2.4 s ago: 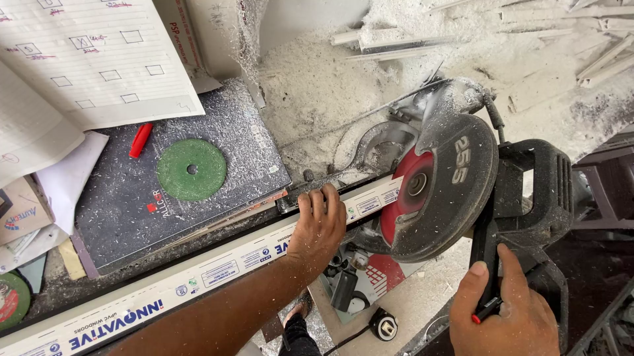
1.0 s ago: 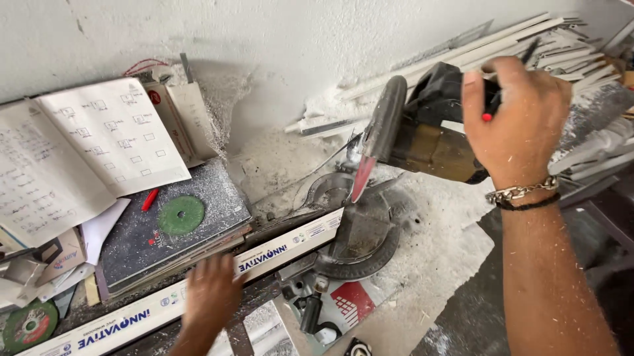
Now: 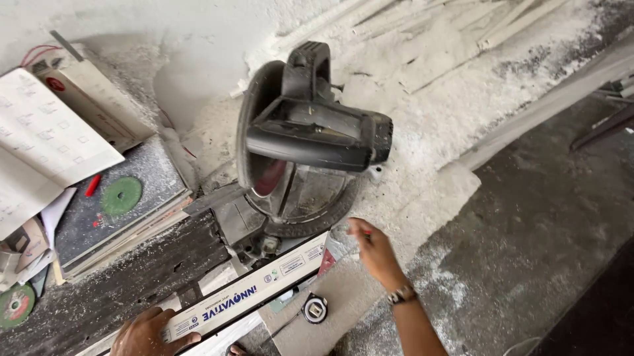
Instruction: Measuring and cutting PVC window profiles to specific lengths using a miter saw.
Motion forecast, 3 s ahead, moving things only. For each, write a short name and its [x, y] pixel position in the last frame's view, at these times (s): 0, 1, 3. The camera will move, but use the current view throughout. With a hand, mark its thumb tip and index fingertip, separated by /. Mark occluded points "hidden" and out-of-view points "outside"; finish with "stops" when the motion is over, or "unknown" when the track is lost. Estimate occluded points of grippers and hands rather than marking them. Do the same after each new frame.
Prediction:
long white PVC window profile: [223, 305] [244, 307] outside
left hand: [199, 338]/[174, 320] [199, 350]/[175, 327] outside
right hand: [357, 227]/[350, 220] [348, 230]/[341, 235] unknown

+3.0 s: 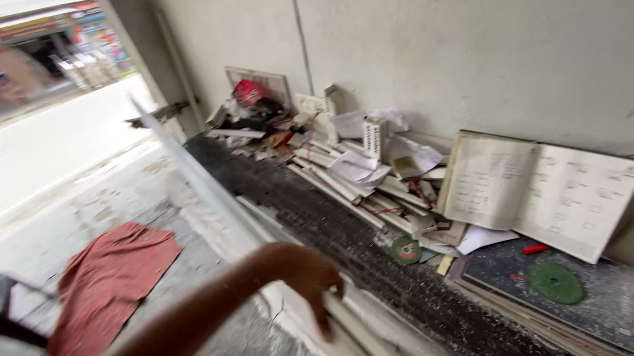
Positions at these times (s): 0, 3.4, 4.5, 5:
long white PVC window profile: [263, 242] outside stops
left hand: [338, 280]/[351, 247] [343, 323]/[338, 319] unknown

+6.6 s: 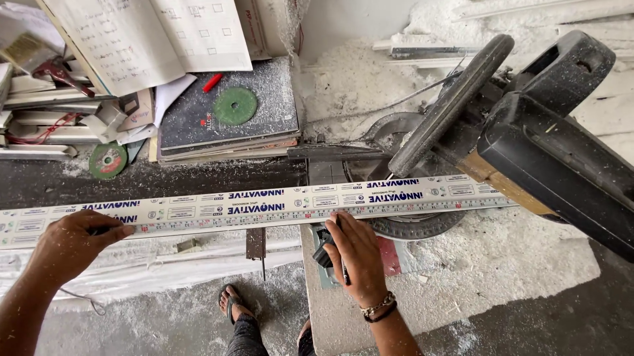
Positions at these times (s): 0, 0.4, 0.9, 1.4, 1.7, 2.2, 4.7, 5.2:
black marker with red end: [343, 262] [377, 263] [371, 249] [369, 247] [370, 248] [367, 277] [357, 309] [533, 328]
black and silver tape measure: [97, 229] [98, 229] [98, 229] [99, 228] [98, 229] [98, 229] [337, 313] [366, 308]
left hand: [131, 232]/[118, 233] [131, 231]/[118, 232] [131, 231]/[119, 232] [130, 230]/[118, 231] [130, 231]/[118, 232] [130, 230]/[118, 230] [298, 282]/[302, 258] unknown
right hand: [332, 242]/[334, 221] [370, 241]/[369, 224] [353, 229]/[352, 224] [350, 225]/[350, 222] [350, 227]/[350, 223] [346, 259]/[344, 264] [337, 307]/[342, 306] [562, 320]/[489, 275]

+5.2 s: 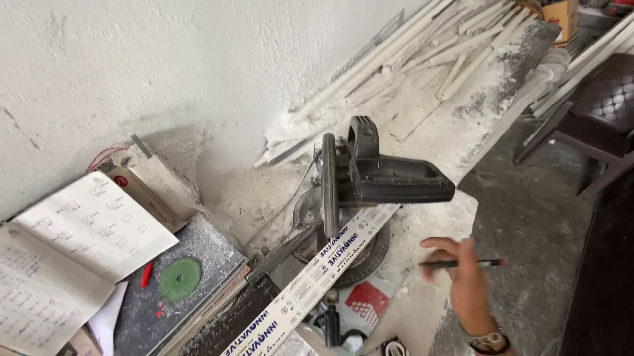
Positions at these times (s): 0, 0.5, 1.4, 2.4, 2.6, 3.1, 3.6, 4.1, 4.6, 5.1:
long white PVC window profile: [305, 287] [292, 284] [275, 281] [288, 272] [292, 268] [288, 266] stops
miter saw with black handle: [374, 176] [364, 173] [367, 150] [369, 152] [368, 150] [367, 148] [360, 159] [360, 159] [363, 169] [364, 177]
black marker with red end: [461, 263] [360, 181] [354, 124] [364, 129] [364, 129] [359, 120] [356, 147] [358, 145] [358, 168] [358, 190]
right hand: [463, 247]/[423, 254] [335, 166]/[366, 176] [334, 125]/[362, 122] [346, 132]/[367, 131] [344, 132]/[366, 129] [348, 129]/[363, 123] [348, 149]/[362, 138] [351, 149]/[364, 137] [348, 164]/[364, 159] [350, 181]/[366, 175]

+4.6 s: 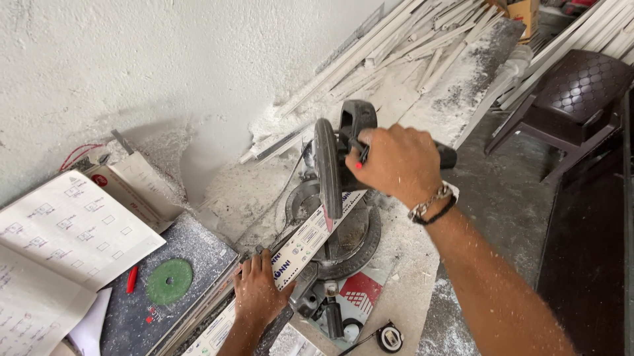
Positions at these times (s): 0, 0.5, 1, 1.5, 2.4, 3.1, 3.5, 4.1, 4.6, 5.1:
long white PVC window profile: [282, 267] [284, 263] [285, 262] [281, 266] [282, 267] [279, 268] [280, 267] [280, 266] [282, 264] [230, 325]
miter saw with black handle: [360, 158] [363, 167] [362, 167] [365, 173] [370, 180] [375, 187] [375, 192] [373, 199] [372, 182] [382, 140]
black marker with red end: [362, 158] [363, 180] [363, 178] [364, 194] [361, 209] [361, 220] [361, 237] [362, 255] [369, 228] [440, 141]
left hand: [294, 285]/[265, 250] [294, 286]/[265, 250] [292, 287]/[264, 251] [292, 286]/[264, 250] [292, 286]/[264, 249] [291, 285]/[265, 249] [292, 287]/[264, 250] [292, 287]/[264, 251] [293, 285]/[265, 249] [293, 288]/[253, 259]
right hand: [353, 154]/[367, 148] [355, 171]/[370, 165] [355, 170]/[370, 164] [355, 180]/[370, 178] [357, 193]/[372, 194] [359, 201]/[370, 201] [360, 219]/[368, 203] [360, 232]/[368, 212] [359, 202]/[369, 188] [408, 131]/[414, 116]

